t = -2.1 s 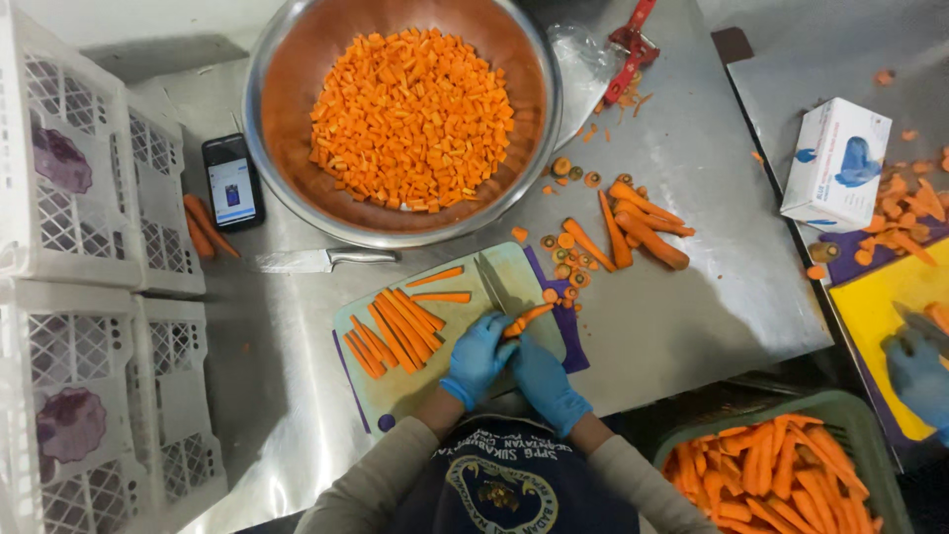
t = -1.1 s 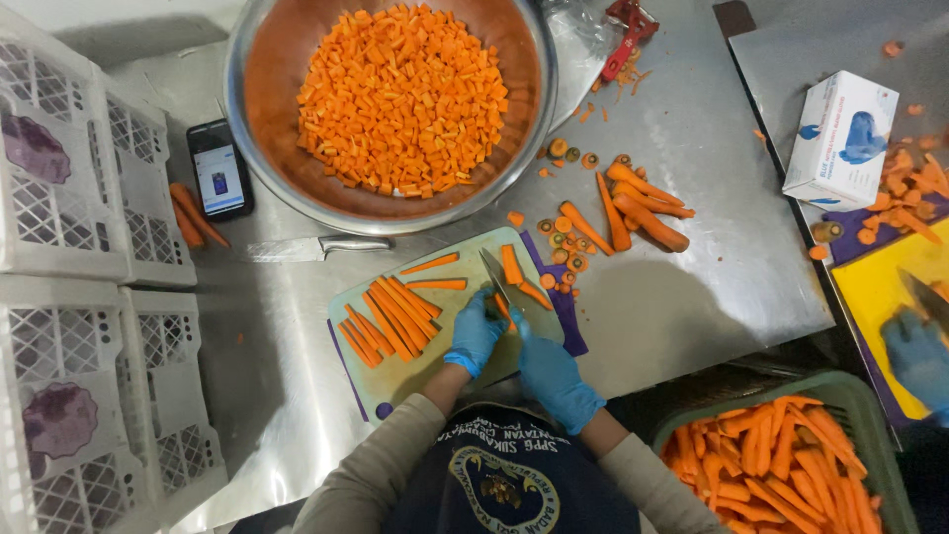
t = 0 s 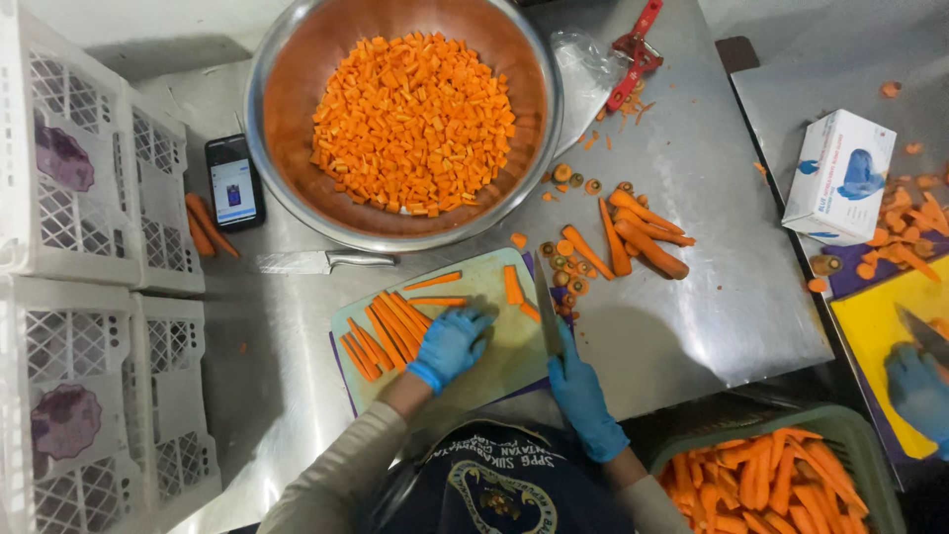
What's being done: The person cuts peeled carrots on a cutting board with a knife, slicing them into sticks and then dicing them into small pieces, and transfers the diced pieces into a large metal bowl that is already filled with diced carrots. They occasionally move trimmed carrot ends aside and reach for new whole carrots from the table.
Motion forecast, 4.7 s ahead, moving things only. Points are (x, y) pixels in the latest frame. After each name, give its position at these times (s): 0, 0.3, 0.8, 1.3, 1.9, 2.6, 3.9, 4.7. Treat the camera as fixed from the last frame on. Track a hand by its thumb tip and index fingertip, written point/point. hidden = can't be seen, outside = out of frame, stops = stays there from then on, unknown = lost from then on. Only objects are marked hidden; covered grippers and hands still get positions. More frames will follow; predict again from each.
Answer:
kitchen knife: (547, 311) (550, 313) (516, 308) (507, 303) (497, 300) (563, 315) (504, 297) (501, 298)
thick carrot piece: (512, 285) (509, 301) (504, 329) (503, 323) (508, 317) (477, 351) (447, 348) (447, 348)
tapered carrot piece: (529, 311) (529, 311) (529, 311) (529, 311) (529, 311) (529, 311) (500, 315) (503, 317)
left hand: (486, 340)/(497, 314) (519, 284)/(525, 275) (505, 338)/(499, 316) (512, 338)/(495, 312) (509, 343)/(500, 318) (472, 356)/(491, 336) (500, 322)/(489, 302) (505, 327)/(491, 298)
right hand: (553, 361)/(566, 322) (551, 362)/(567, 322) (536, 373)/(535, 332) (534, 363)/(519, 323) (524, 352)/(509, 314) (569, 362)/(584, 324) (524, 358)/(524, 322) (520, 355)/(521, 339)

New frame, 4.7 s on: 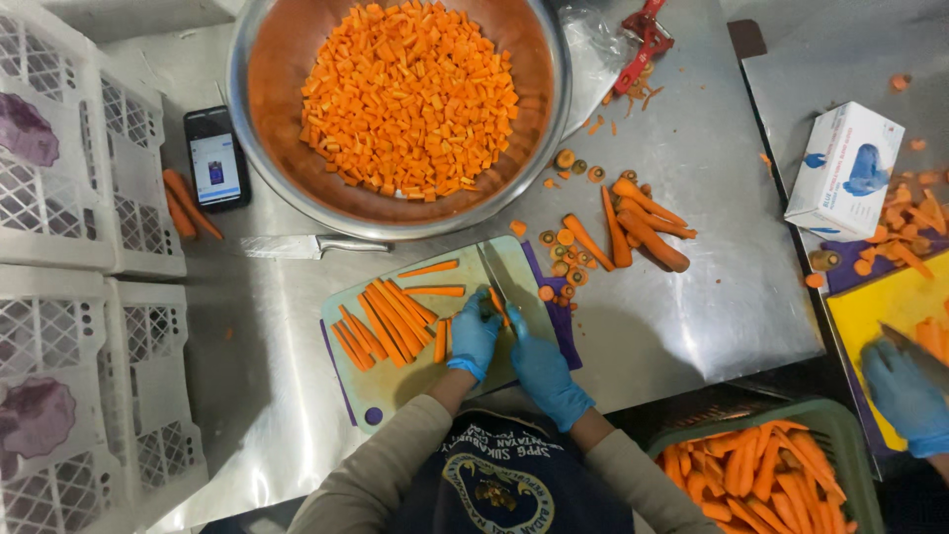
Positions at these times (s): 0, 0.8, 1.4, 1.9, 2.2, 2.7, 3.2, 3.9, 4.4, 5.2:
kitchen knife: (495, 285) (538, 284) (550, 304) (532, 305) (552, 281) (536, 300) (521, 287) (571, 278) (536, 285) (513, 286)
slender peeled carrot: (589, 242) (589, 242) (589, 242) (575, 249) (498, 308) (513, 302) (513, 307) (523, 288) (512, 312) (506, 298)
left hand: (499, 314)/(486, 285) (510, 314)/(516, 280) (476, 319)/(496, 300) (553, 242)/(560, 238) (473, 315)/(477, 300) (516, 312)/(509, 273) (508, 317)/(510, 298) (505, 291)/(502, 261) (503, 326)/(494, 307) (508, 319)/(495, 304)
right hand: (513, 342)/(515, 326) (546, 332)/(555, 292) (552, 352)/(565, 315) (532, 335)/(537, 300) (555, 335)/(567, 293) (546, 350)/(555, 309) (544, 348)/(540, 310) (569, 331)/(586, 290) (543, 338)/(557, 298) (527, 335)/(534, 298)

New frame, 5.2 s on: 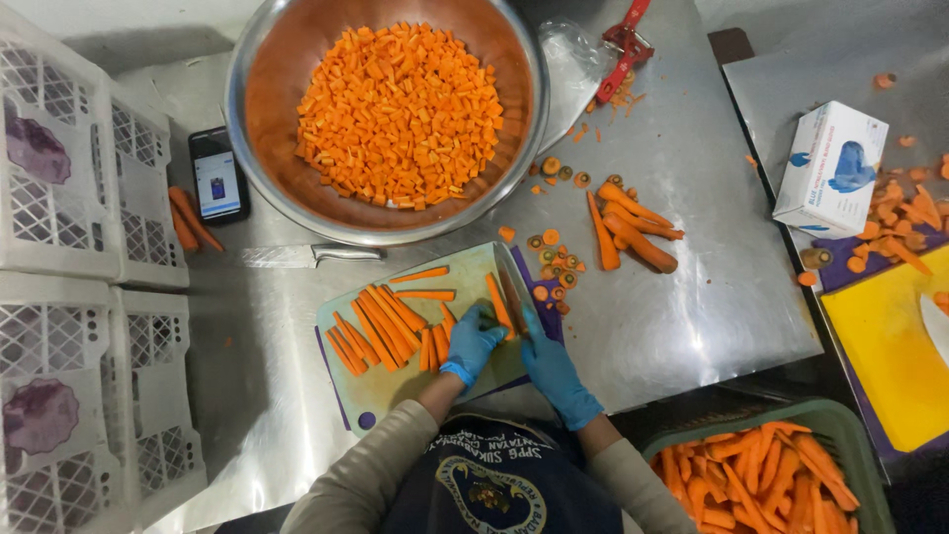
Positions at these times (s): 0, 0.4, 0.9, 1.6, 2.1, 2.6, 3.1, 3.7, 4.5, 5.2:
kitchen knife: (510, 294) (506, 296) (508, 296) (505, 296) (507, 319) (502, 312) (534, 293) (530, 305) (495, 303) (496, 305)
slender peeled carrot: (500, 304) (497, 298) (501, 303) (503, 311) (504, 325) (496, 322) (494, 326) (496, 326) (486, 311) (488, 311)
left hand: (505, 326)/(493, 312) (508, 324)/(493, 300) (511, 333)/(496, 291) (511, 339)/(496, 301) (501, 295)/(500, 258) (503, 285)/(506, 243) (487, 323)/(510, 313) (492, 332)/(489, 303) (496, 340)/(477, 304) (470, 322)/(486, 279)
right hand: (525, 342)/(530, 305) (522, 357)/(527, 319) (527, 359)/(529, 320) (526, 361)/(523, 320) (517, 356)/(515, 317) (512, 349)/(508, 311) (536, 346)/(551, 306) (535, 357)/(546, 317) (513, 363)/(508, 324) (520, 364)/(506, 326)

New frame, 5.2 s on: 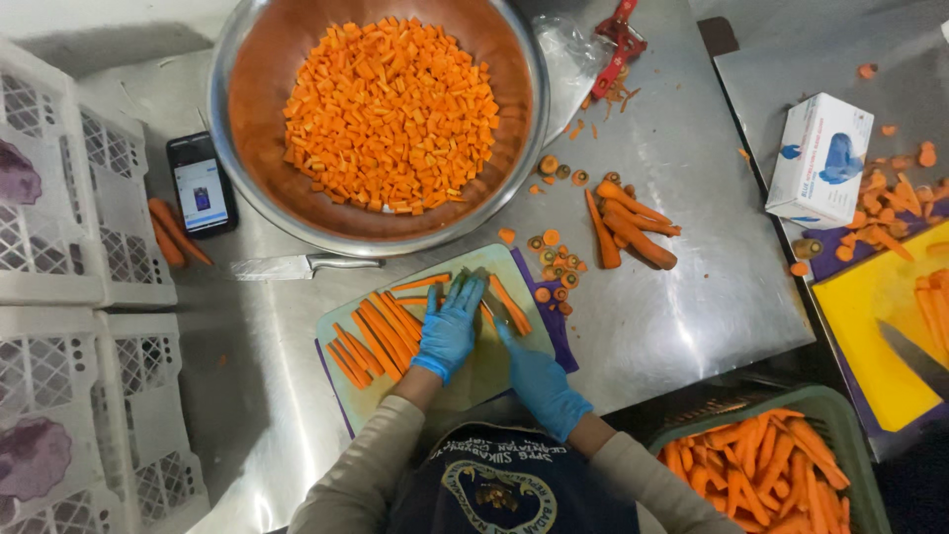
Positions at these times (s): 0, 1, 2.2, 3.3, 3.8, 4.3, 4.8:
kitchen knife: (492, 304) (539, 291) (506, 298) (534, 301) (517, 298) (546, 278) (513, 288)
slender peeled carrot: (485, 310) (507, 339) hidden hidden hidden hidden hidden
tapered peeled carrot: (603, 233) (603, 233) (603, 233) (603, 233) (591, 229) (537, 299) (512, 311)
left hand: (467, 322)/(482, 278) (517, 321)/(520, 310) (502, 332)/(503, 260) (457, 370)/(479, 349) (586, 256)/(603, 250) (512, 306)/(524, 289) (499, 313)/(497, 305)
right hand: (518, 361)/(504, 324) (549, 343)/(558, 302) (522, 348)/(518, 307) (543, 361)/(553, 319) (522, 331)/(522, 296) (548, 327)/(558, 296) (535, 346)/(526, 305)

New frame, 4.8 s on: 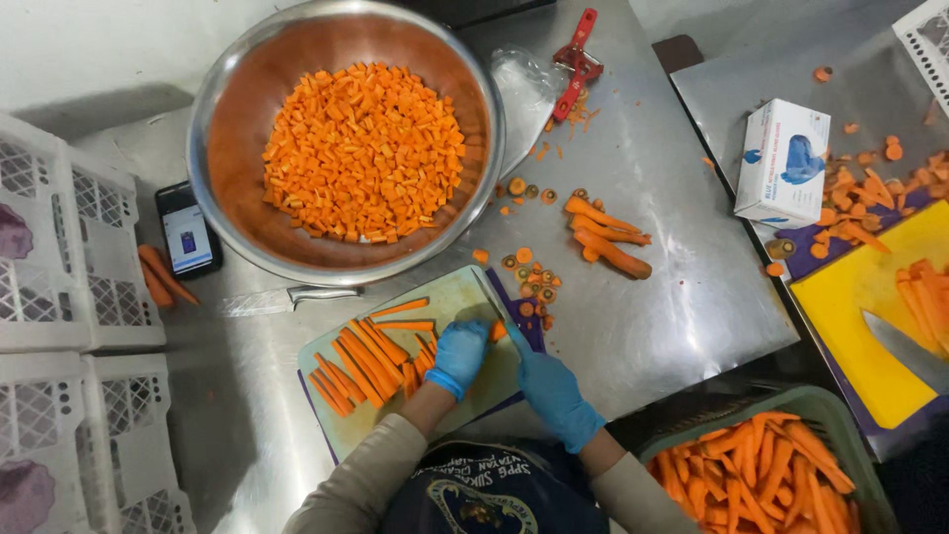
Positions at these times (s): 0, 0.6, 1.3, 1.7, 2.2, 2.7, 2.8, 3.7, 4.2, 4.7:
kitchen knife: (500, 309) (542, 293) (496, 306) (534, 288) (485, 304) (488, 306) (490, 307) (486, 310) (489, 324) (486, 319)
tapered peeled carrot: (495, 331) (492, 324) (478, 341) (472, 323) (483, 326) (488, 327) stops
left hand: (488, 334)/(486, 326) (484, 335)/(477, 314) (469, 358)/(460, 348) (483, 337)/(479, 316) (493, 330)/(486, 314) (499, 332)/(497, 312) (501, 335)/(499, 316) (484, 338)/(480, 310) (482, 334)/(487, 296) (487, 339)/(482, 296)
right hand: (525, 364)/(514, 324) (548, 340)/(559, 301) (514, 361)/(509, 320) (535, 337)/(544, 295) (517, 360)/(518, 341) (526, 363)/(525, 339) (528, 367)/(528, 341) (531, 366)/(526, 340) (520, 361)/(515, 341) (520, 357)/(510, 335)

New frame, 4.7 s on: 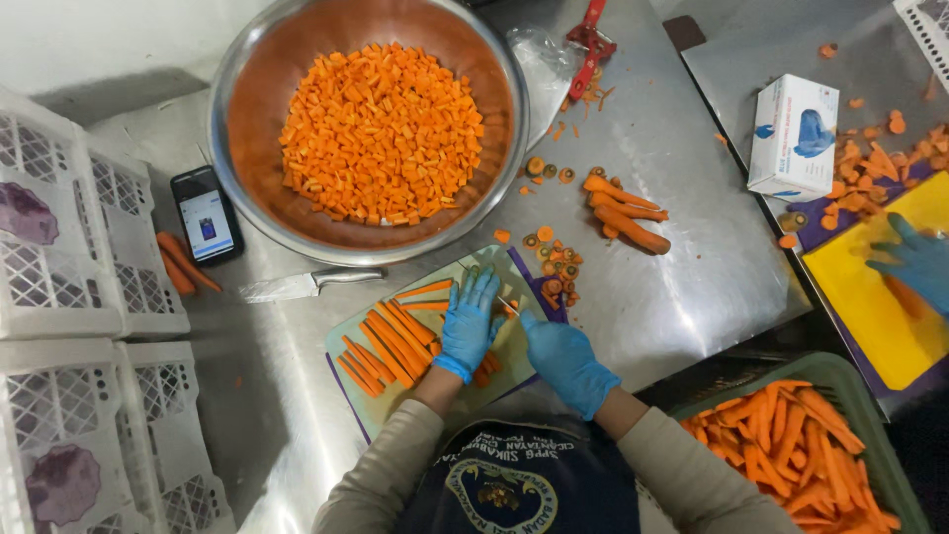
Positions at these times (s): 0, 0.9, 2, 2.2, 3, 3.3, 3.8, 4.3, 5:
kitchen knife: (501, 301) (496, 306) (503, 315) (505, 330) (502, 333) (508, 327) (532, 301) (511, 314) (510, 311)
tapered peeled carrot: (509, 309) (508, 319) (488, 315) (494, 320) (493, 328) hidden hidden hidden hidden
carrot half: hidden hidden (526, 274) (526, 274) (526, 274) (526, 274) (504, 271) (478, 289) (485, 291)
left hand: (502, 322)/(496, 278) (506, 328)/(504, 291) (498, 339)/(471, 291) (498, 338)/(479, 285) (492, 340)/(484, 299) (491, 335)/(484, 298) (501, 303)/(501, 282) (483, 315)/(479, 295) (496, 321)/(492, 282)
right hand: (536, 337)/(526, 316) (524, 330)/(517, 314) (536, 383)/(532, 366) (553, 393)/(543, 363) (545, 391)/(524, 345) (539, 378)/(525, 341) (541, 354)/(551, 311) (541, 368)/(530, 325) (552, 363)/(524, 318)

